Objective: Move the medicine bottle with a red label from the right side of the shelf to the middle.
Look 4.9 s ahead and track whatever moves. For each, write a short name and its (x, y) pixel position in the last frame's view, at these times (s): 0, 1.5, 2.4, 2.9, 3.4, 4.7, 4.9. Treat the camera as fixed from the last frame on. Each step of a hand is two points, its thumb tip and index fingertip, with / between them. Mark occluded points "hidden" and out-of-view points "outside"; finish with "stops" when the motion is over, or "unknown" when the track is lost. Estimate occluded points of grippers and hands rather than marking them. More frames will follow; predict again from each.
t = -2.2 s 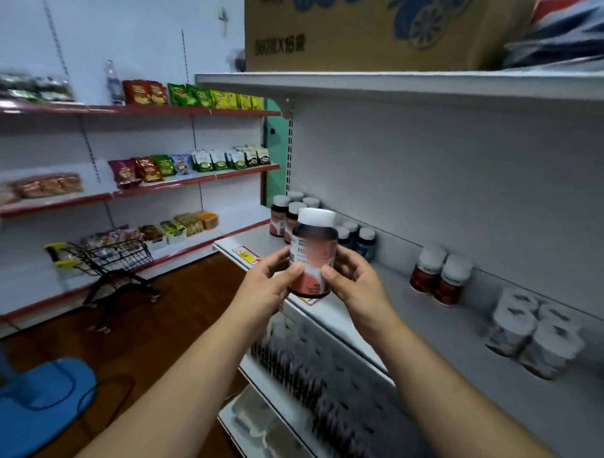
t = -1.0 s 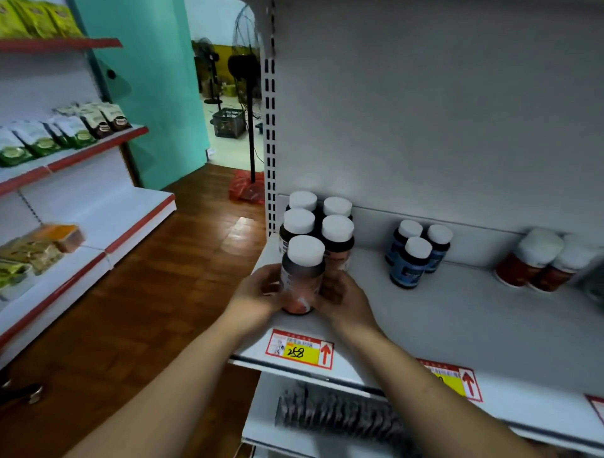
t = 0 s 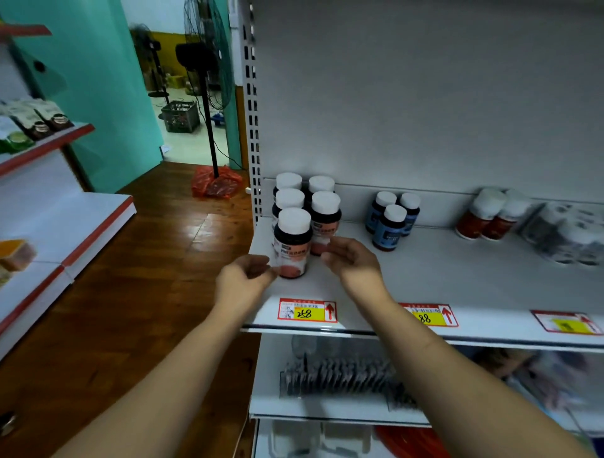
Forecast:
left hand: (279, 267)/(270, 256) outside outside outside outside outside outside
right hand: (323, 253)/(326, 237) outside outside outside outside outside outside

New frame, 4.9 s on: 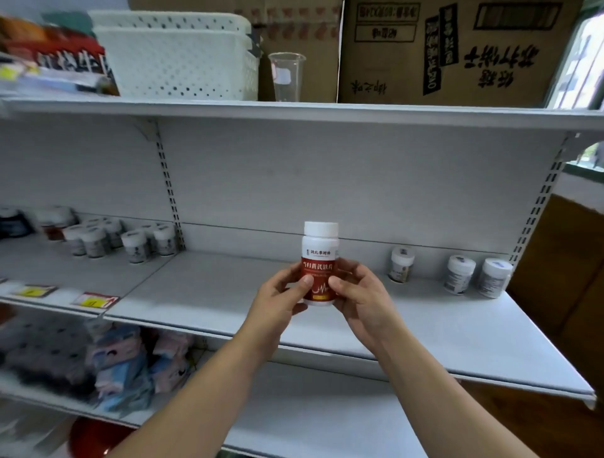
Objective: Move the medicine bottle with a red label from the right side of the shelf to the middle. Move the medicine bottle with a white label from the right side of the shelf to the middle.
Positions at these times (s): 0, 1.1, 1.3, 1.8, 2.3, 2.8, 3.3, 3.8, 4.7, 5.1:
medicine bottle with red label: (320, 263) outside outside outside (27, 234) (34, 232) stops
left hand: (311, 276)/(313, 259) outside outside outside (15, 242)/(20, 233) (23, 240)/(28, 230) (1, 242)/(6, 237) outside (333, 305)/(339, 292) (408, 292)/(407, 283)
right hand: (327, 281)/(328, 262) outside outside outside (20, 248)/(32, 234) (28, 246)/(39, 233) (13, 245)/(29, 234) (9, 266)/(28, 251) (352, 322)/(370, 311) (435, 306)/(445, 295)

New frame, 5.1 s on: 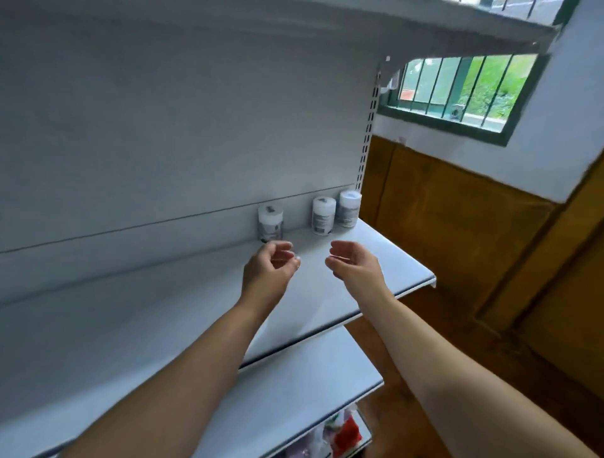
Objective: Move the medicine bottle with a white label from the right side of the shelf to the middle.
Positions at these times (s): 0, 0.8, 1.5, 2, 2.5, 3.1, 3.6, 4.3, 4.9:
white medicine bottle with gold-trimmed label: (271, 224) (271, 223) (282, 211) (306, 241) (297, 237) (261, 245) (71, 409) hidden outside
left hand: (298, 256)/(294, 246) (274, 230)/(266, 224) (280, 225)/(275, 208) (319, 273)/(305, 239) (311, 269)/(282, 235) (249, 273)/(269, 253) (53, 457)/(63, 434) unknown
right hand: (326, 259)/(330, 244) (274, 235)/(273, 217) (290, 220)/(291, 204) (326, 275)/(310, 233) (317, 271)/(289, 236) (289, 271)/(285, 233) (122, 420)/(111, 395) unknown

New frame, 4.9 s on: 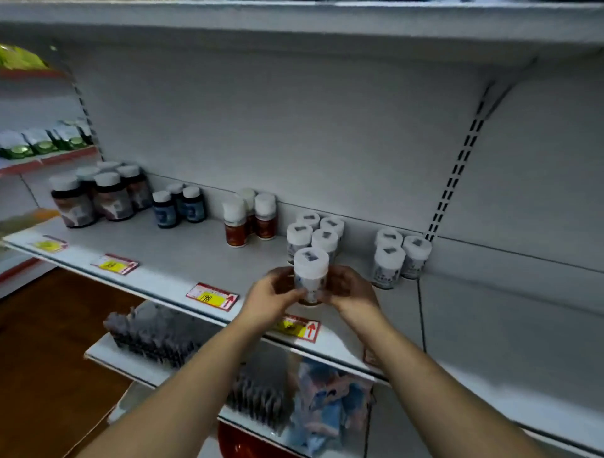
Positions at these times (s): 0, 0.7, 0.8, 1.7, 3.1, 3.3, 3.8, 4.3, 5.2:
white medicine bottle with gold-trimmed label: (311, 276) (302, 263) stops
left hand: (305, 289)/(301, 270) (292, 270)/(294, 259) (294, 270)/(297, 257) (287, 264)/(287, 257) outside outside outside outside outside
right hand: (311, 296)/(321, 272) (296, 272)/(310, 262) (299, 272)/(313, 263) (313, 273)/(322, 267) outside outside outside outside outside

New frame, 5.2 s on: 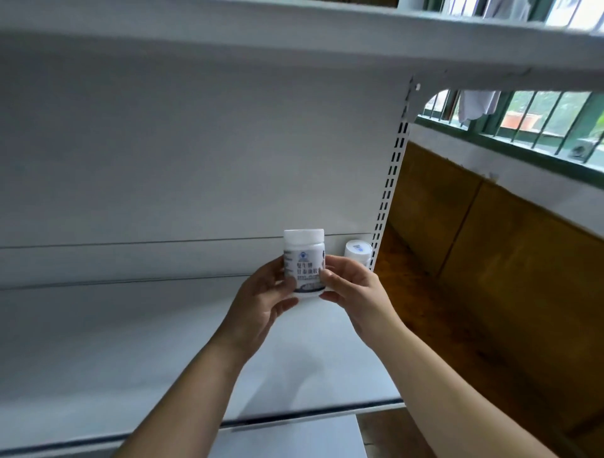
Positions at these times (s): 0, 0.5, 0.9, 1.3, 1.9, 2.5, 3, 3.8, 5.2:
white medicine bottle with dark-trimmed label: (305, 263) (287, 259) (288, 259) (269, 268) outside outside outside outside outside
left hand: (305, 283)/(304, 259) (277, 283)/(293, 269) (288, 284)/(278, 265) (274, 296)/(257, 270) outside outside outside outside outside
right hand: (318, 273)/(314, 259) (300, 274)/(304, 256) (308, 274)/(297, 258) (290, 278)/(274, 268) (27, 429)/outside outside outside outside outside

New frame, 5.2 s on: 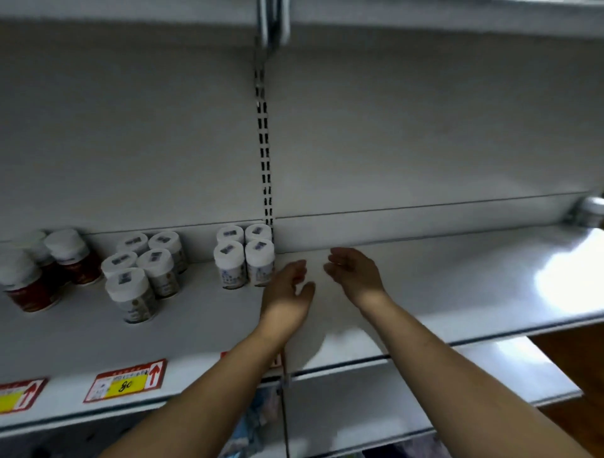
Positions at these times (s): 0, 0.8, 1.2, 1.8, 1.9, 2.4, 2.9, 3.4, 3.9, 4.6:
white medicine bottle with dark-trimmed label: (590, 212) (590, 212) (590, 212) (590, 212) (590, 212) (600, 215) outside outside outside outside
left hand: (310, 282)/(305, 261) outside outside outside/(594, 221) outside/(581, 220) outside/(597, 213) outside outside outside outside
right hand: (324, 266)/(329, 252) outside outside outside outside outside/(603, 212) outside outside outside outside

